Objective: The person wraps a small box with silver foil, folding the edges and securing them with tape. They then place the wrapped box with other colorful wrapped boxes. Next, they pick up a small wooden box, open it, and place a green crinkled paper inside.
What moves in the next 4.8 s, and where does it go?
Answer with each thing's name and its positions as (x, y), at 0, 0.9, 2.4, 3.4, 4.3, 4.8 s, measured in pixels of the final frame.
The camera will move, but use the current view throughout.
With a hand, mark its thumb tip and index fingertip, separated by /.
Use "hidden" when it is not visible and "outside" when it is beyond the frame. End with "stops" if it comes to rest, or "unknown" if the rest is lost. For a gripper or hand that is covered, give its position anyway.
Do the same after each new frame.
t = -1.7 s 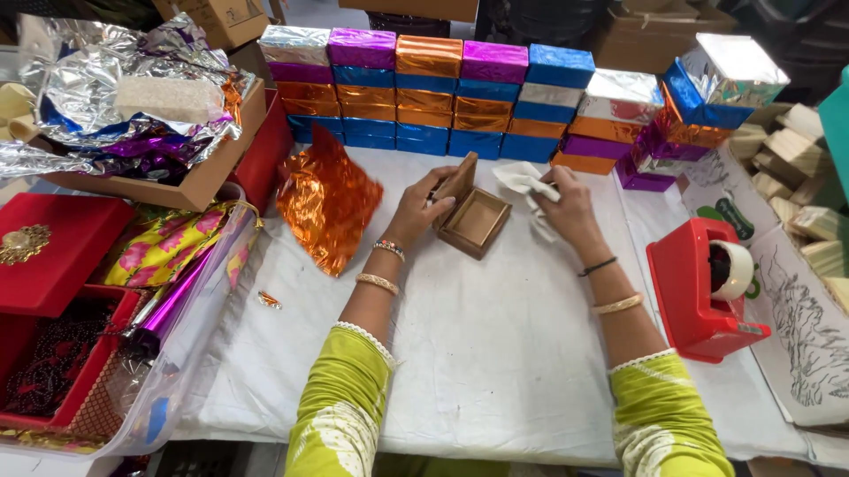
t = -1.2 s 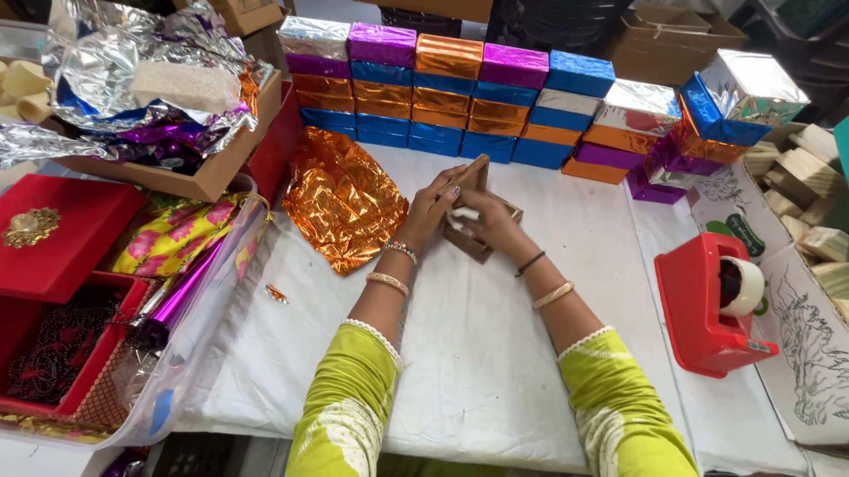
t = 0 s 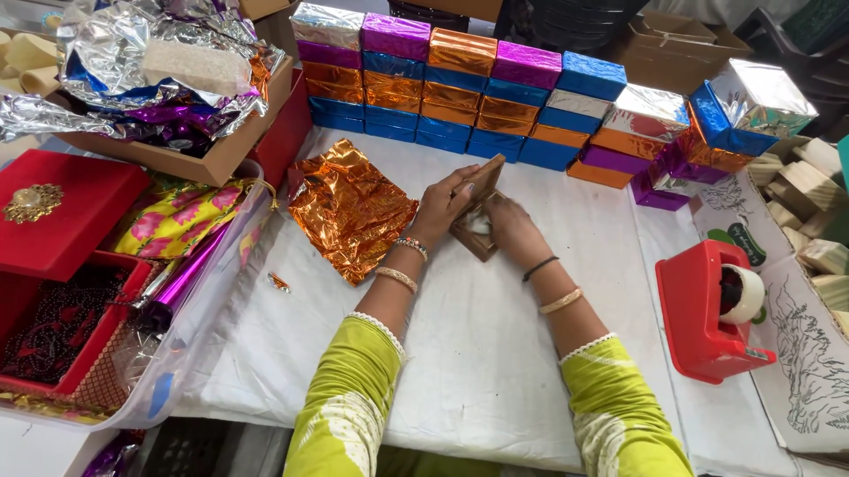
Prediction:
white wiping cloth: (479, 224) (554, 245) (590, 243) stops
dark bead string with red tassel: hidden hidden (121, 290) (259, 186) hidden hidden
left hand: (469, 187)/(477, 167) (465, 180)/(475, 168) (115, 307)/(127, 263) (236, 150)/(235, 152) (350, 189)/(352, 188) (185, 205)/(190, 204)
right hand: (491, 223)/(484, 209) (570, 231)/(561, 226) (420, 232)/(416, 199) (422, 236)/(422, 223) (421, 242)/(425, 232) (420, 239)/(425, 230)

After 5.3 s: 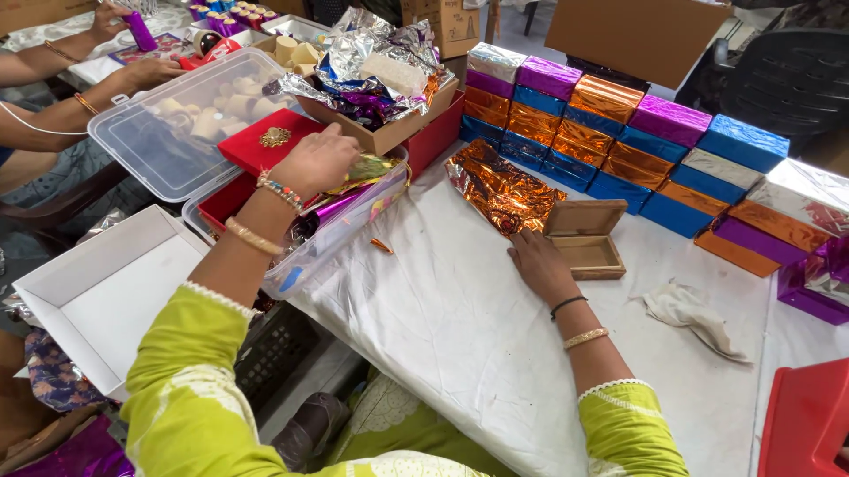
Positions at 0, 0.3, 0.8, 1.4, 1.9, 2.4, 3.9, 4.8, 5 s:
green and gold crinkled pouch: (369, 167) (488, 188) (536, 229) (529, 225) (505, 202) (516, 234) (532, 247) (533, 265) (533, 265)
dark bead string with red tassel: hidden hidden hidden hidden hidden hidden (589, 268) (567, 206) (556, 226)
left hand: (342, 167)/(353, 163) (443, 203)/(462, 189) (543, 209)/(549, 179) (522, 204)/(536, 188) (496, 183)/(498, 173) (516, 214)/(533, 190) (524, 227)/(530, 218) (548, 249)/(553, 237) (549, 244)/(552, 232)
right hand: (509, 250)/(517, 244) (528, 217)/(525, 217) (556, 213)/(566, 193) (569, 206)/(567, 206) (506, 222)/(501, 208) (544, 252)/(537, 241) (613, 282)/(609, 267) (600, 193)/(585, 206) (583, 203)/(571, 218)

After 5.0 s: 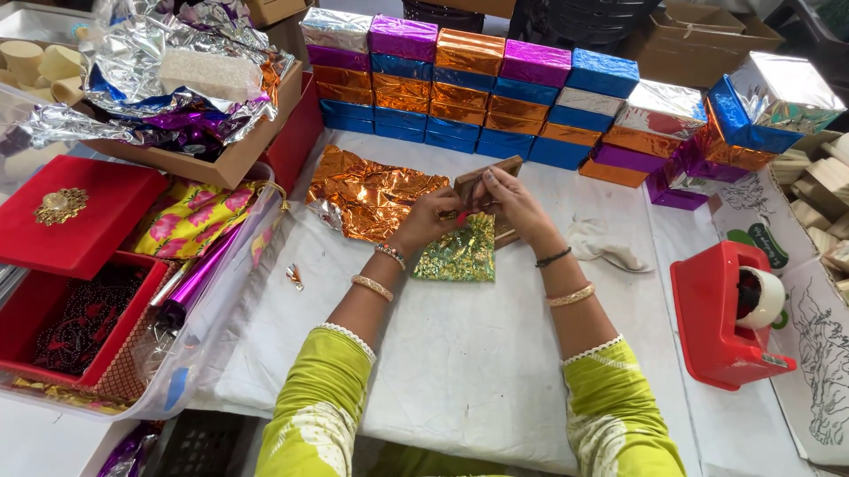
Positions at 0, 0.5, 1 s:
green and gold crinkled pouch: (458, 250) (451, 248) (477, 245)
right hand: (489, 174)/(481, 191) (475, 217)/(473, 199) (488, 201)/(479, 192)

